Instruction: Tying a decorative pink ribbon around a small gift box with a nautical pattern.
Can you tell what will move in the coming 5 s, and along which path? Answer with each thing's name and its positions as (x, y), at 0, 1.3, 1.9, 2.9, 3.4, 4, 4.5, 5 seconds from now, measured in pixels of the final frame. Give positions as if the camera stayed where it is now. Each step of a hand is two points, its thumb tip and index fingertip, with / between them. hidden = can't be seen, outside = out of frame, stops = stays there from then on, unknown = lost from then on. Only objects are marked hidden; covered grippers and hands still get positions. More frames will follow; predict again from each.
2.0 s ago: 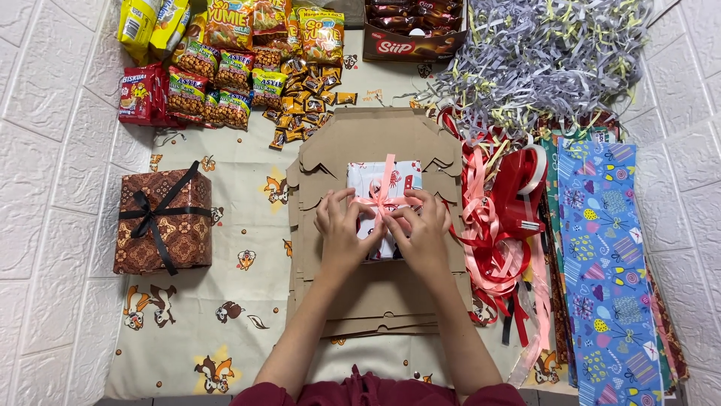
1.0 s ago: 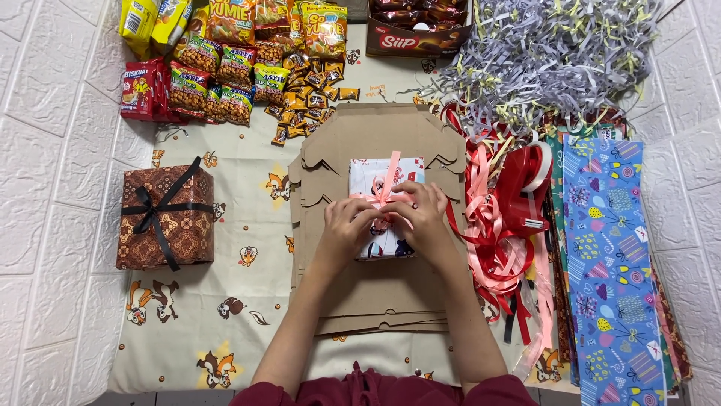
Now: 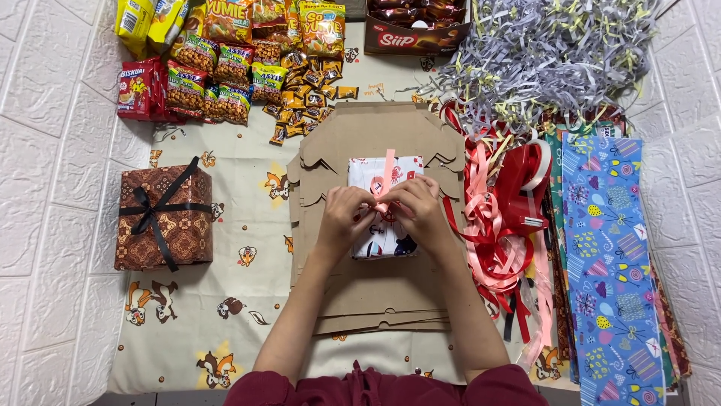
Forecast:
left hand: (378, 208)/(374, 206) (383, 215)/(379, 209) (368, 201)/(363, 210) (368, 216)/(364, 200) (381, 228)/(373, 224) (354, 209)/(351, 203) (372, 213)/(375, 209) (383, 206)/(382, 205)
right hand: (384, 205)/(381, 201) (383, 203)/(389, 207) (381, 205)/(381, 208) (386, 214)/(394, 218) (386, 225)/(396, 224) (395, 218)/(397, 215) (372, 228)/(388, 220) (392, 206)/(395, 205)

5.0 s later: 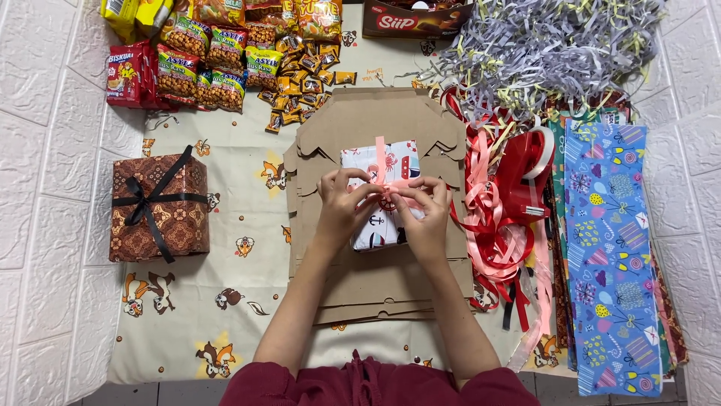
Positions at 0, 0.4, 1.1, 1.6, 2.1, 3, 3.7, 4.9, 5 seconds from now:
left hand: (382, 196)/(381, 194) (381, 194)/(379, 192) (378, 201)/(372, 202) (379, 199)/(376, 202) (375, 198)/(374, 191) (380, 195)/(376, 203) (375, 193)/(368, 178) (364, 239)/(342, 210) (364, 239)/(343, 211)
right hand: (392, 196)/(395, 194) (398, 193)/(404, 178) (392, 197)/(393, 195) (387, 201)/(393, 200) (387, 197)/(388, 191) (388, 188)/(383, 178) (382, 197)/(384, 194) (426, 238)/(426, 233) (424, 239)/(423, 232)

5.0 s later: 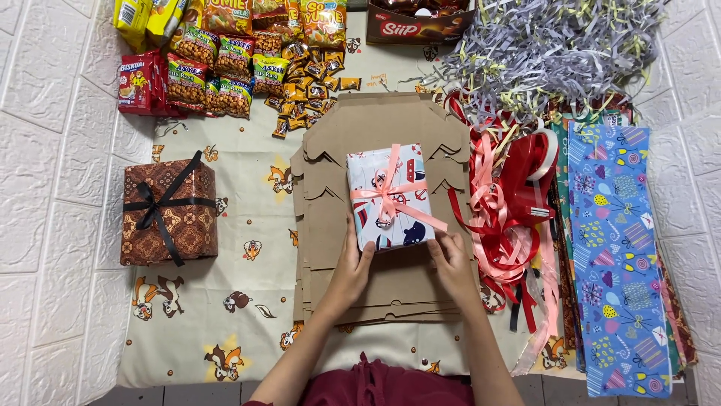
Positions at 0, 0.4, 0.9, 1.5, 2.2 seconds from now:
nautical-patterned gift box: (390, 198) (389, 205) (393, 213) (411, 209) (280, 197)
pink ribbon: (386, 194) (384, 196) (391, 203) (414, 193) (272, 187)
left hand: (372, 241)/(350, 215) (363, 239)/(351, 213) (345, 242)/(353, 220) (346, 249)/(354, 232) (366, 241)/(355, 239)
right hand: (431, 241)/(429, 235) (423, 236)/(428, 237) (419, 256)/(433, 226) (444, 248)/(454, 225) (313, 226)/(325, 197)

